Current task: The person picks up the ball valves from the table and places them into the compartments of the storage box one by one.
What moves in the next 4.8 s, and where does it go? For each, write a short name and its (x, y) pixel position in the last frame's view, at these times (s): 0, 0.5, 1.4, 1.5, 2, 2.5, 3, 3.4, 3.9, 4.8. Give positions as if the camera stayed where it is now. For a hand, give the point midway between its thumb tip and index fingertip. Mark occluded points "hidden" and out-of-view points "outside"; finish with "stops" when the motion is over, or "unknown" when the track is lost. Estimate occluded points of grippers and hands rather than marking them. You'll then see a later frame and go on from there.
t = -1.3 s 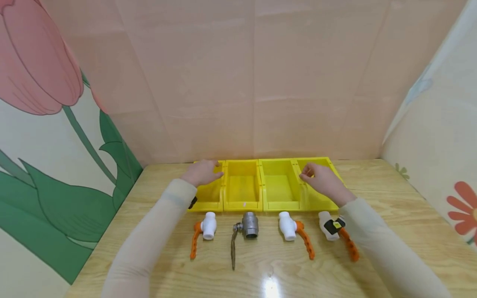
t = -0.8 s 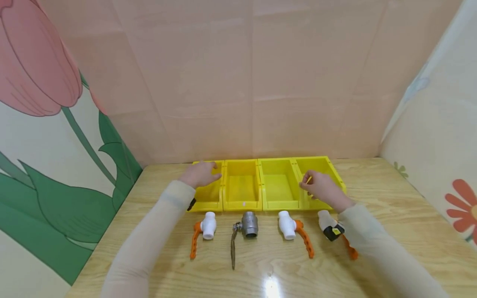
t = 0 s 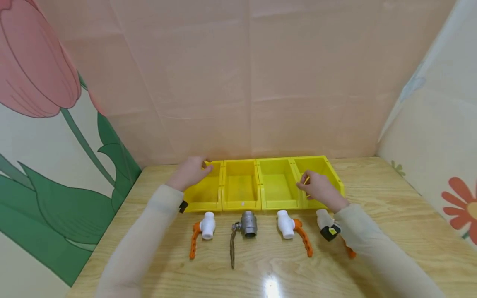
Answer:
white ball valve with orange handle: (206, 227) (206, 227) (207, 227) (207, 227) (209, 229) (211, 229) (211, 224) (207, 199) (204, 170) (210, 175)
left hand: (222, 165) (211, 188) (224, 223) (224, 224) (228, 228) (229, 230) (229, 224) (224, 196) (220, 166) (225, 170)

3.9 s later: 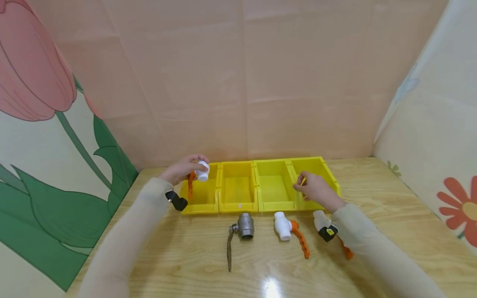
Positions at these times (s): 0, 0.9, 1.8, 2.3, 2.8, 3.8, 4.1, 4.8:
white ball valve with orange handle: (200, 172) (206, 177) (208, 183) stops
left hand: (217, 167) (222, 172) (224, 177) (224, 179) (224, 181) stops

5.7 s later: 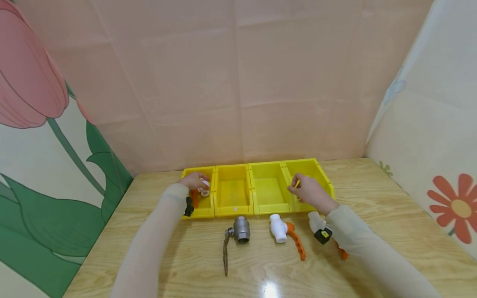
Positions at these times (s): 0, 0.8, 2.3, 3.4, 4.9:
left hand: (218, 185) (216, 177) (251, 216) (259, 227) (266, 231)

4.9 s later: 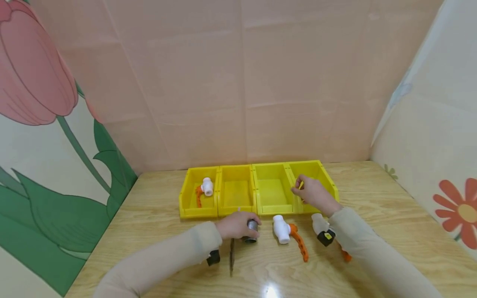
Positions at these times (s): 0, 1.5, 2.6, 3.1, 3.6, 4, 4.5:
gray metal ball valve: (248, 231) (240, 180) (240, 173) (242, 175) (241, 177) (241, 179) (242, 181)
left hand: (269, 232) (254, 173) (254, 166) (256, 169) (255, 170) (256, 172) (256, 176)

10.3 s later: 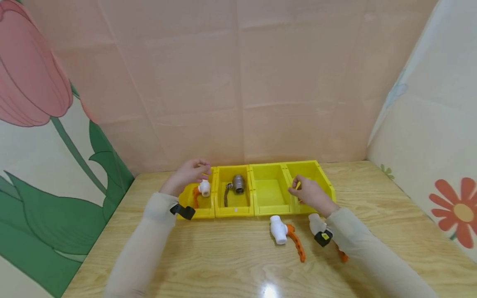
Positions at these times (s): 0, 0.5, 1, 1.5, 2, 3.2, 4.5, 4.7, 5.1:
left hand: (219, 167) (220, 188) (223, 195) stops
right hand: (300, 190) (300, 190) (300, 190) (300, 191) (300, 191) (287, 221) (279, 232) stops

